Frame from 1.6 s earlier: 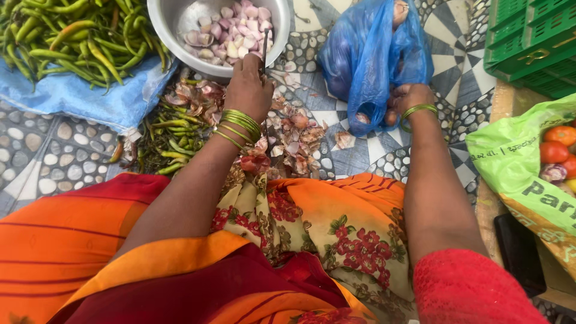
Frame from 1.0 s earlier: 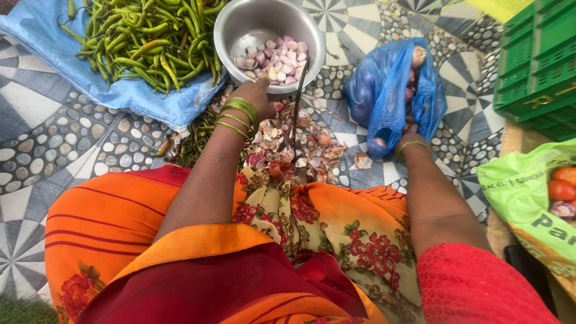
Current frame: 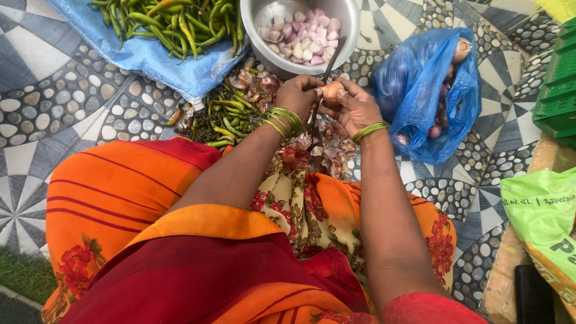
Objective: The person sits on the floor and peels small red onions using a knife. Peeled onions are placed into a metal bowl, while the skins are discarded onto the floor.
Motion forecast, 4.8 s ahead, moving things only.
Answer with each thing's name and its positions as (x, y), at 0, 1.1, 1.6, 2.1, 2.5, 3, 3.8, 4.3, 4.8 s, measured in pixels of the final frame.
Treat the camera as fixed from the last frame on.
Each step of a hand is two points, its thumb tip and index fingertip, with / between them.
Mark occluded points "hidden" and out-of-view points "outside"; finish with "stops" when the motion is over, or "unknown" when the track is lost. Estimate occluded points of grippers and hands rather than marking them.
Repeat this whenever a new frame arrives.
small red onion: (332, 93) (314, 81) (330, 85) (332, 90) (329, 96) (333, 99) (327, 95) (326, 84) (311, 101)
left hand: (317, 95)/(319, 89) (324, 81)/(316, 80) (318, 80)/(323, 77) (321, 90)/(323, 84) (316, 95)/(319, 89) (323, 107)/(317, 103) (325, 101)/(324, 86) (325, 89)/(324, 73) (309, 104)/(309, 100)
right hand: (339, 92)/(333, 85) (337, 105)/(334, 94) (340, 88)/(338, 77) (336, 92)/(335, 77) (332, 98)/(332, 83) (325, 102)/(333, 88) (339, 95)/(334, 84) (338, 82)/(334, 72) (324, 100)/(326, 96)

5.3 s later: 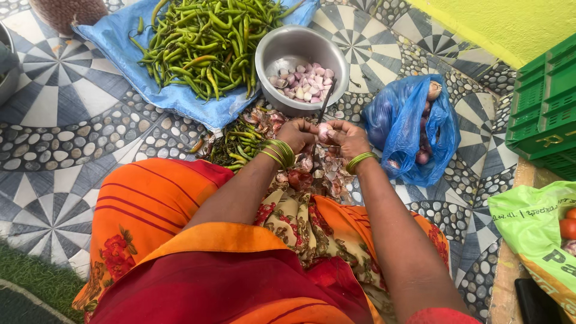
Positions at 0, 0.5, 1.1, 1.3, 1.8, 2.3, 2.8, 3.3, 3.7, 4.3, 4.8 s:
small red onion: (325, 131) (319, 119) (318, 129) (319, 129) (319, 132) (316, 126) (319, 124) (319, 129) (299, 100) (326, 103) (323, 104)
left hand: (315, 139)/(315, 131) (318, 125)/(318, 115) (313, 130)/(313, 125) (314, 130)/(315, 127) (314, 127)/(320, 118) (307, 120)/(307, 120) (315, 124)/(314, 119) (314, 123)/(315, 124) (298, 92)/(302, 88) (319, 106)/(320, 101) (324, 106)/(325, 99)
right hand: (327, 131)/(327, 124) (324, 122)/(324, 115) (325, 131)/(323, 126) (324, 128)/(323, 124) (324, 129)/(325, 125) (330, 122)/(330, 118) (325, 124)/(326, 118) (330, 124)/(327, 124) (328, 112)/(329, 104) (334, 108)/(333, 102) (328, 109)/(331, 101)

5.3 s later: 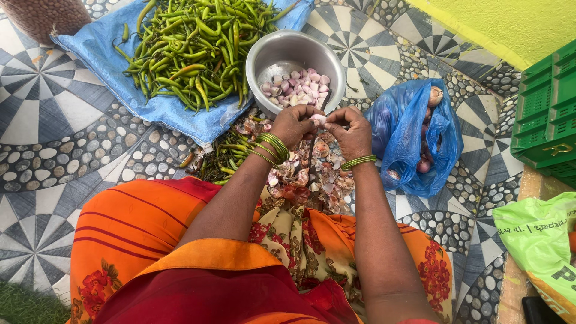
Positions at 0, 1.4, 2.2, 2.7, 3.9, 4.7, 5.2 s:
small red onion: (319, 121) (304, 113) hidden hidden hidden hidden hidden
small red onion: hidden hidden (319, 126) (311, 141) (321, 129) (317, 138) (327, 138)
left hand: (318, 122)/(320, 117) (290, 88)/(306, 96) (315, 129)/(316, 122) (309, 140)/(308, 136) (312, 128)/(315, 124) (317, 139)/(318, 130) (295, 142)/(292, 138)
right hand: (325, 125)/(329, 120) (335, 134)/(333, 129) (322, 131)/(327, 121) (321, 136)/(321, 135) (338, 135)/(335, 134) (322, 148)/(323, 149) (330, 137)/(330, 133)

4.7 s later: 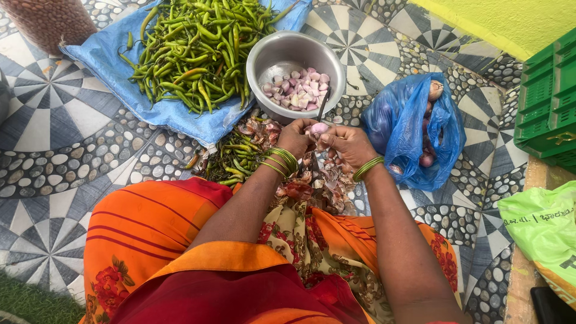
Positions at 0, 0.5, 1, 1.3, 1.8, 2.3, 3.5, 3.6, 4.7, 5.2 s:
left hand: (319, 132)/(319, 123) (297, 137)/(294, 132) (314, 136)/(316, 129) (312, 135)/(312, 133) (322, 122)/(323, 109) (331, 125)/(334, 116) (324, 124)/(325, 115) (326, 125)/(328, 116) (325, 132)/(330, 118) (301, 140)/(304, 134)
right hand: (323, 139)/(324, 140) (331, 129)/(331, 125) (324, 131)/(324, 129) (324, 130)/(324, 130) (344, 120)/(339, 105) (345, 124)/(348, 115) (318, 151)/(324, 158) (332, 139)/(335, 139) (330, 132)/(331, 123) (340, 125)/(332, 120)

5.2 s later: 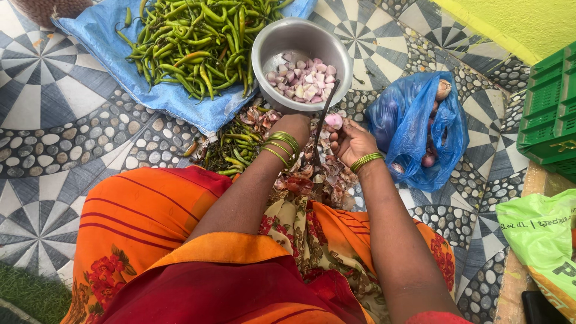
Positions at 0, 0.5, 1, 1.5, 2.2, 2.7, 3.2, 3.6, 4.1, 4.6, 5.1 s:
blue plastic bag: (418, 127) (418, 127) (418, 127) (424, 115) (419, 122) stops
larger red onion: hidden hidden hidden hidden hidden (503, 104) (329, 121) (328, 130) (322, 130) (327, 135) (323, 131)
left hand: (304, 137)/(307, 130) (318, 127)/(319, 121) (302, 74)/(289, 73) (313, 113)/(319, 97) (315, 115)/(319, 102) (321, 113)/(324, 101) (319, 125)/(320, 120) (315, 132)/(316, 127) (304, 130)/(308, 127) (316, 138)/(315, 131) (315, 135)/(317, 127)
right hand: (345, 123)/(337, 117) (331, 120)/(326, 120) (362, 100)/(362, 88) (396, 162)/(405, 155) (401, 155)/(417, 145) (487, 115)/(520, 96) (342, 106)/(332, 112) (338, 113)/(330, 122) (333, 115)/(331, 118) (340, 124)/(333, 126) (335, 115)/(330, 119)

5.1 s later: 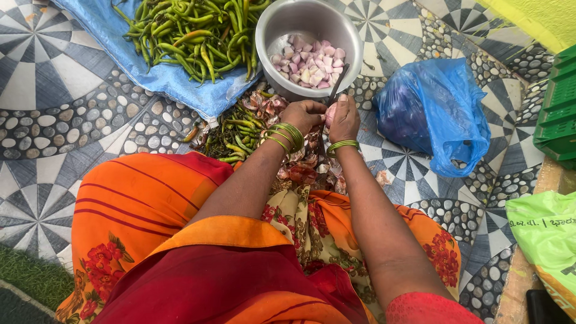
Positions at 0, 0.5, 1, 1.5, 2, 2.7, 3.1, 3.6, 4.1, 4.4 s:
larger red onion: (331, 114) (327, 117) (331, 117) (326, 124) (325, 114) (323, 114) (335, 118) (330, 110) (332, 126) (327, 119)
left hand: (323, 118)/(326, 110) (319, 121)/(320, 115) (324, 109)/(322, 107) (324, 127)/(329, 115) (320, 117)/(322, 107) (315, 116)/(319, 106) (327, 122)/(331, 113) (327, 112)/(329, 104) (319, 119)/(320, 120) (326, 118)/(325, 114)
right hand: (345, 98)/(338, 102) (341, 102)/(336, 101) (342, 97)/(331, 109) (342, 112)/(336, 117) (344, 100)/(339, 104) (332, 119)/(334, 115) (341, 127)/(340, 117) (338, 114)/(335, 111) (341, 121)/(339, 120) (339, 116)/(338, 113)

